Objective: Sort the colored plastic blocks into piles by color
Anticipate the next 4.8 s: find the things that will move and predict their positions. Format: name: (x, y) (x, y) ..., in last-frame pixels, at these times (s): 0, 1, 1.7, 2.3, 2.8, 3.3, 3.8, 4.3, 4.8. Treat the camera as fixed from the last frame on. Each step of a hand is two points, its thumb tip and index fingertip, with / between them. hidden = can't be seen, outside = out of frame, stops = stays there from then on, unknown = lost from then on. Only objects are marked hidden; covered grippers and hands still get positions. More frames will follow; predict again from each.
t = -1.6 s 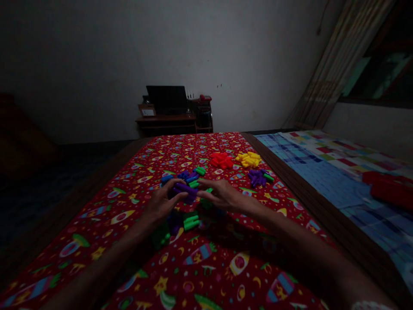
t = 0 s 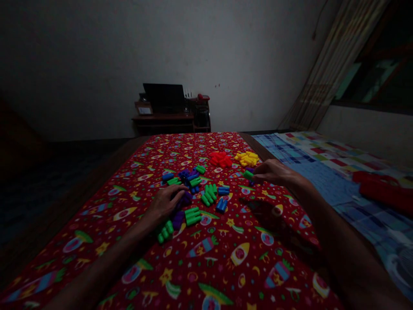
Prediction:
purple block: (186, 198) (177, 194) (190, 195) hidden hidden hidden hidden hidden hidden
purple block: (177, 220) (177, 220) (177, 220) (177, 220) (177, 220) (223, 190) (253, 172) hidden hidden
green two-prong block: (248, 175) (182, 203) stops
left hand: (186, 191)/(188, 191) (180, 182)/(184, 186) (195, 200)/(195, 186) (185, 200)/(187, 197) (177, 214)/(182, 203) (173, 194)/(177, 194) (175, 196)/(178, 195) (168, 191)/(176, 195) (161, 185)/(171, 179)
right hand: (252, 179)/(258, 185) (263, 162)/(261, 165) (195, 197)/(191, 199) (257, 166)/(262, 169) (207, 195)/(211, 201) (184, 204)/(172, 198) (253, 165)/(253, 168) (225, 161)/(223, 167) (192, 189)/(178, 187)

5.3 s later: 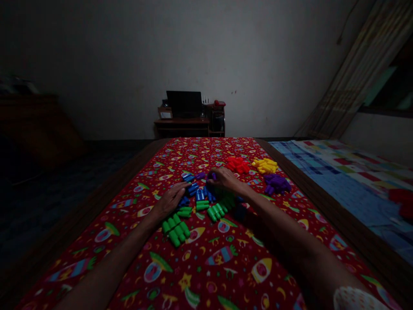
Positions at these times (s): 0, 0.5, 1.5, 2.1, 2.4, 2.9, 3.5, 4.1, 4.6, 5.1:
purple block: (214, 177) (287, 180) hidden hidden hidden hidden hidden hidden hidden hidden
purple block: (200, 176) (200, 176) hidden (285, 180) (285, 186) hidden hidden hidden hidden hidden
right hand: (209, 182)/(209, 178) (289, 175)/(288, 172) (200, 178)/(200, 178) (282, 185)/(277, 181) (291, 196)/(289, 189) (260, 191)/(259, 183) (265, 178)/(269, 175) (269, 183)/(272, 179) (273, 181)/(276, 173) (276, 186)/(278, 176)

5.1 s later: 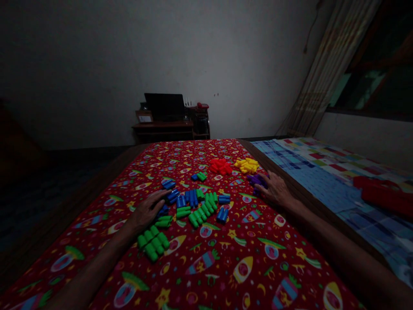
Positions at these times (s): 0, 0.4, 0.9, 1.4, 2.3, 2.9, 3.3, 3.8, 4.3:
right hand: (258, 185)/(260, 174) (240, 171)/(247, 154) (239, 168)/(242, 160) (238, 165)/(240, 159) (235, 159)/(232, 155) (257, 193)/(256, 177) (254, 186)/(253, 175) (252, 171)/(253, 172) (250, 172)/(254, 173)

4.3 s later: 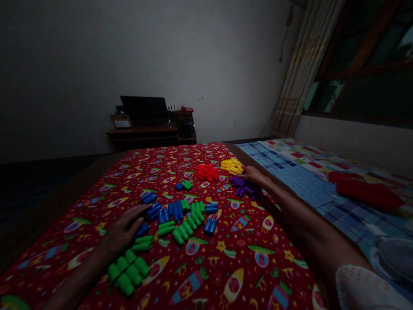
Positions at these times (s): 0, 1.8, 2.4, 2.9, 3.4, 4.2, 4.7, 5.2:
green block: (194, 220) (194, 220) (194, 220) (194, 220) (175, 228) (219, 193) stops
green block: (197, 208) (197, 208) (197, 208) (197, 208) (197, 208) (197, 208) (203, 197) hidden
green block: (185, 206) (185, 206) (185, 206) (185, 206) (185, 206) (185, 206) (185, 206) (188, 197)

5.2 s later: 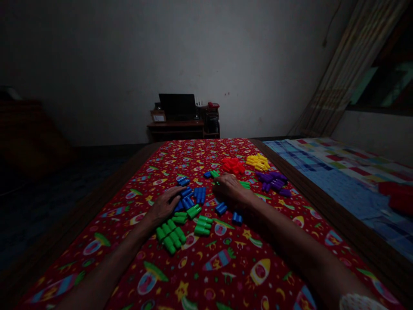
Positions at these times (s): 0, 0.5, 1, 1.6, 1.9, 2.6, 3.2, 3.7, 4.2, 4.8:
green three-prong block: (204, 226) (204, 226) (204, 226) (204, 226) (204, 226) (204, 226) (204, 226) (228, 200) (244, 182) hidden
green block: (217, 183) (235, 183) hidden hidden hidden hidden hidden hidden hidden hidden
green two-prong block: (215, 174) (215, 174) (215, 176) (240, 179) hidden hidden hidden hidden hidden hidden
green two-prong block: (180, 218) (180, 218) (180, 218) (180, 218) (180, 218) (180, 218) (180, 218) (180, 218) (180, 218) (171, 222)
right hand: (216, 186)/(216, 186) (230, 170)/(233, 172) (218, 182)/(218, 184) (243, 171)/(244, 177) (214, 189)/(218, 194) (198, 213)/(197, 212) (225, 178)/(227, 183) unknown

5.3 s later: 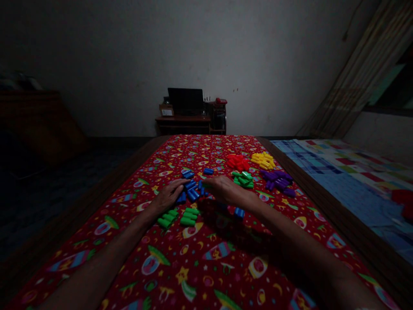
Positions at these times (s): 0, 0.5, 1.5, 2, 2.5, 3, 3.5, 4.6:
green three-prong block: (190, 217) (190, 217) (233, 182) (236, 189) (239, 197) stops
green three-prong block: (166, 220) (166, 220) (166, 220) (166, 220) (213, 198) (245, 183) hidden hidden
green two-prong block: (211, 192) (237, 178) hidden hidden hidden hidden hidden hidden
green block: hidden hidden hidden hidden hidden hidden (185, 183) (216, 194)
left hand: (185, 186)/(190, 181) (185, 186)/(190, 181) (185, 188)/(190, 182) (185, 188)/(190, 182) (181, 182)/(188, 178) (185, 184)/(189, 181) (180, 181)/(184, 173) (214, 198)/(211, 186)
right hand: (207, 191)/(206, 193) (234, 174)/(232, 172) (236, 184)/(229, 179) (212, 196)/(211, 197) (177, 225)/(165, 221) (245, 185)/(241, 181) (236, 202)/(232, 199) (219, 201)/(212, 191)

